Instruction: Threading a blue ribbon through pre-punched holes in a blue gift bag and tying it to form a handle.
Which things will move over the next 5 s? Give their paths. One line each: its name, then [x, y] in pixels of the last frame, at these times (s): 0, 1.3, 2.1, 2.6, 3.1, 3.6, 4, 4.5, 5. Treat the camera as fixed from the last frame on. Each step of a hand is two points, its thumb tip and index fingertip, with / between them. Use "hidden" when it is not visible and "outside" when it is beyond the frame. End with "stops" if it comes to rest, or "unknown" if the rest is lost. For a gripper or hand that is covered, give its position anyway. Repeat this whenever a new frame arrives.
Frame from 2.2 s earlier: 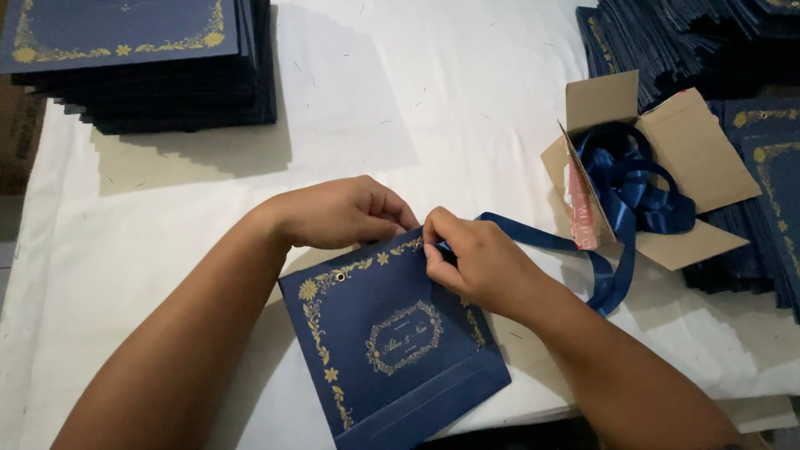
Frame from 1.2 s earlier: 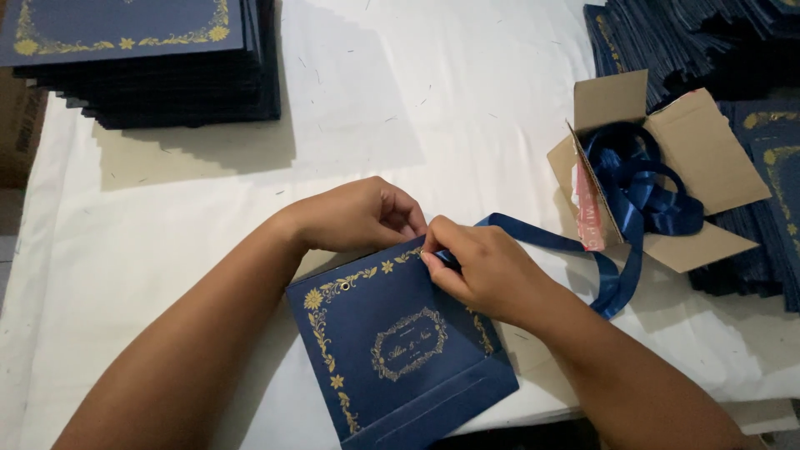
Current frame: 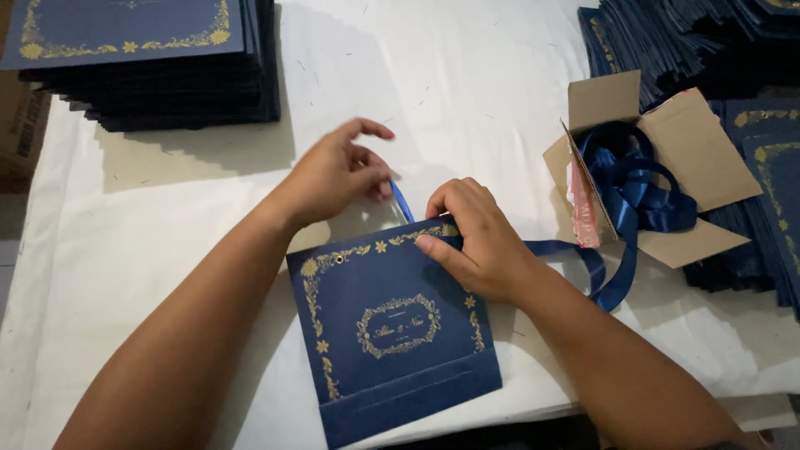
navy gift bag with gold floral print: [396, 330] [387, 338] [433, 324] stops
blue satin ribbon: [538, 247] [431, 244] [323, 209] [373, 256] [428, 245] [428, 238] [436, 251] [432, 252] [432, 257]
left hand: [383, 177]/[391, 139] [432, 258]/[426, 233] [164, 106]/[215, 101] [433, 254]/[431, 227] [414, 235]/[406, 190] [407, 236]/[399, 182] [396, 224]/[401, 209] stops
right hand: [416, 239]/[430, 222] [447, 235]/[453, 224] [373, 246]/[379, 186] [396, 275]/[386, 187] [409, 255]/[407, 222] [420, 247]/[416, 219] [427, 222]/[422, 215] [418, 224]/[409, 223] [423, 225]/[412, 229]

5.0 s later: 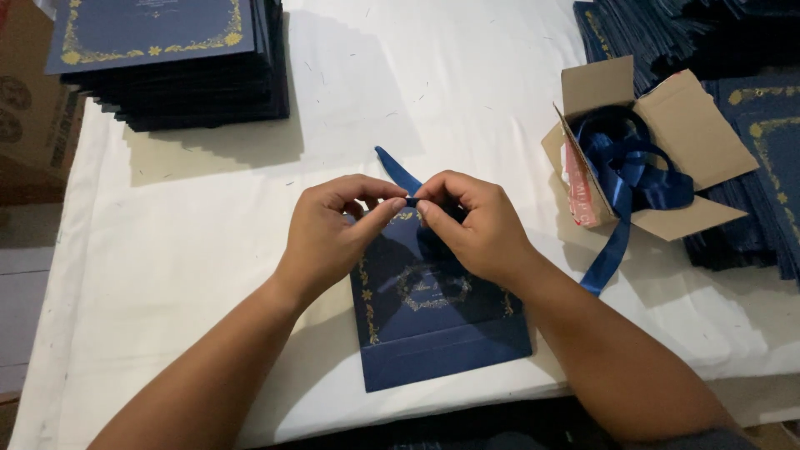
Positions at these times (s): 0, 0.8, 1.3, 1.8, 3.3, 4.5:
blue satin ribbon: [431, 231] [430, 237] [428, 239] [426, 241] [421, 243] [413, 190]
left hand: [400, 202]/[403, 191] [395, 207]/[403, 198] [398, 213]/[407, 205] [394, 220]/[407, 212] [400, 215]/[407, 227] [390, 221]/[386, 222]
right hand: [421, 201]/[412, 205] [415, 204]/[410, 205] [418, 211]/[408, 207] [419, 206]/[409, 208] [411, 213]/[405, 212] [400, 233]/[409, 238]

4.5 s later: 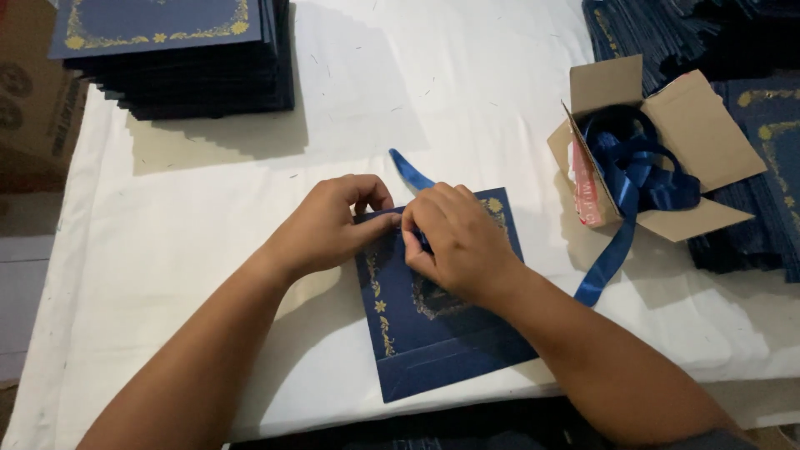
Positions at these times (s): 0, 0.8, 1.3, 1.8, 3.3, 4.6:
navy gift bag with gold floral print: [445, 297] [447, 306] [451, 312] [446, 312] [455, 316] [425, 331]
blue satin ribbon: [418, 185] [409, 186] [405, 192] [406, 196] [420, 249] [415, 254]
left hand: [393, 216]/[389, 217] [394, 217]/[398, 225] [385, 238]/[400, 240] [388, 257]/[392, 251] [368, 205]/[327, 238] [383, 202]/[369, 209]
right hand: [403, 228]/[412, 233] [405, 223]/[413, 228] [403, 238]/[409, 241] [398, 250]/[399, 251] [429, 193]/[440, 196] [435, 197]/[442, 203]

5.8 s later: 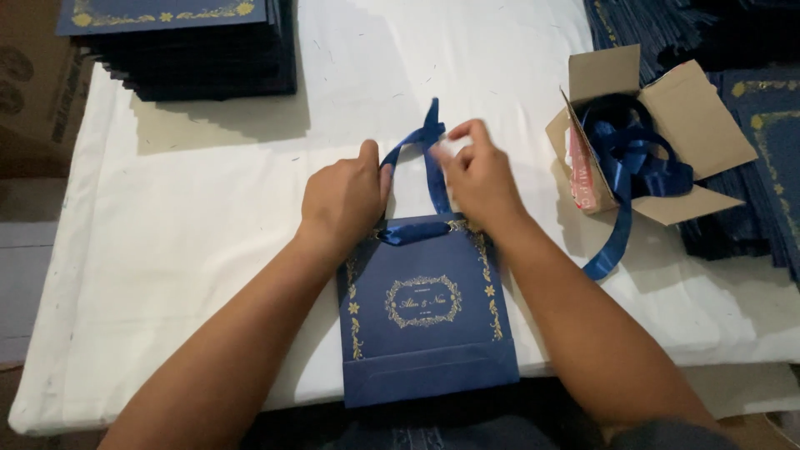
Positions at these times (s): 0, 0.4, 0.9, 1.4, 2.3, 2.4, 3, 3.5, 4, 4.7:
navy gift bag with gold floral print: [425, 310] [422, 306] [422, 306] [422, 306] [422, 306] [422, 306] [422, 306] [417, 292] [417, 290] [414, 280]
blue satin ribbon: [415, 231] [412, 228] [413, 225] [414, 194] [418, 186] [418, 187] [404, 177] [400, 178] [402, 182] [402, 170]
left hand: [387, 167]/[370, 170] [377, 134]/[375, 130] [378, 129]/[382, 127] [402, 135]/[404, 137] [404, 134]/[411, 119] [406, 136]/[413, 121] [393, 104]/[401, 106] [382, 100]/[394, 99] [397, 107]/[406, 108] [368, 95]/[379, 92]
right hand: [433, 153]/[453, 146] [421, 152]/[434, 143] [405, 141]/[407, 138] [413, 124]/[417, 125] [408, 127]/[419, 114] [406, 129]/[418, 115] [401, 146]/[407, 131] [401, 144]/[409, 141] [394, 146]/[418, 157] [408, 143]/[416, 138]

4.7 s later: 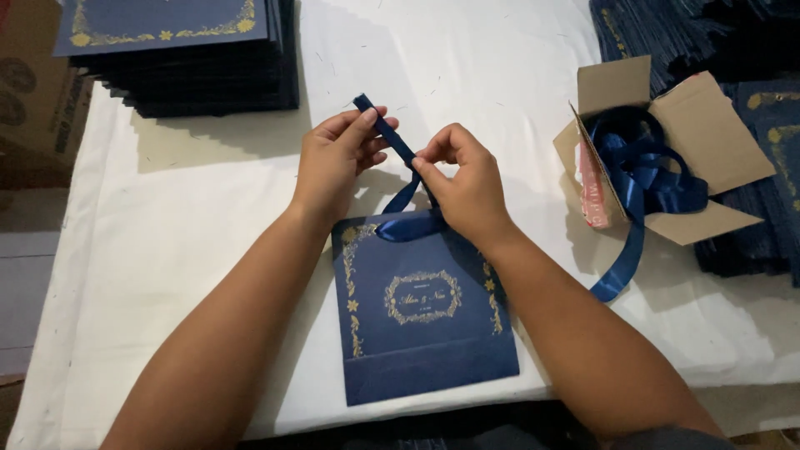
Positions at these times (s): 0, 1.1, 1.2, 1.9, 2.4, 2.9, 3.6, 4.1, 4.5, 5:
navy gift bag with gold floral print: [422, 304] [421, 273] [419, 276] [414, 280] [415, 266] stops
blue satin ribbon: [410, 190] [407, 166] [402, 167] [394, 177] [401, 170] [404, 170] [409, 171] [400, 182] [409, 179] [416, 163]
left hand: [375, 114]/[387, 110] [390, 154]/[382, 100] [386, 161]/[385, 103] [385, 179]/[394, 114] [396, 173]/[397, 107] [397, 173]/[402, 117] [400, 162]/[405, 119] [393, 157]/[390, 114] [403, 166]/[411, 113] [413, 153]/[419, 145]
right hand: [416, 162]/[424, 158] [404, 150]/[410, 168] [395, 155]/[402, 170] [401, 179]/[401, 185] [409, 171]/[415, 182] [416, 168]/[418, 181] [416, 158]/[424, 159] [408, 158]/[405, 161] [407, 163]/[407, 146] [424, 147]/[420, 146]

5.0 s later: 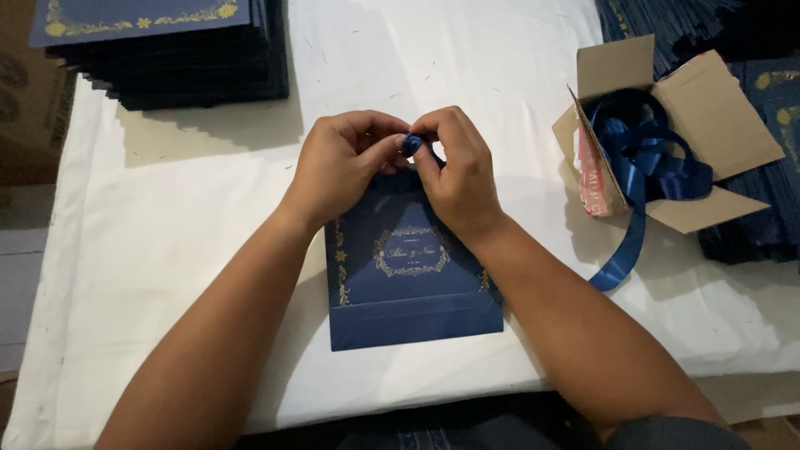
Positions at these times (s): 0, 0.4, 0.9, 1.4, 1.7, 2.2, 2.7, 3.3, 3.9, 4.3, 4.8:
navy gift bag with gold floral print: [412, 256] [412, 257] [417, 255] [419, 257] [424, 264] [426, 267] [426, 277] stops
blue satin ribbon: [408, 153] [402, 149] [403, 143] [408, 147] [405, 136] [409, 145] [405, 180] [405, 182] [424, 171] stops
left hand: [404, 142]/[410, 133] [395, 130]/[403, 131] [389, 127]/[397, 129] [401, 128]/[404, 128] [398, 120]/[403, 123] [402, 124]/[404, 127] [391, 113]/[402, 111] [399, 119]/[404, 112] [424, 151]/[433, 152] [420, 153]/[429, 153] [424, 159]/[433, 160]
right hand: [415, 135]/[412, 135] [412, 146]/[415, 136] [412, 137]/[406, 132] [420, 144]/[409, 149] [417, 135]/[405, 137] [417, 145]/[405, 150] [414, 136]/[400, 144] [411, 141]/[398, 151] [420, 127]/[419, 130] [428, 121]/[430, 125] [430, 136]/[436, 131]

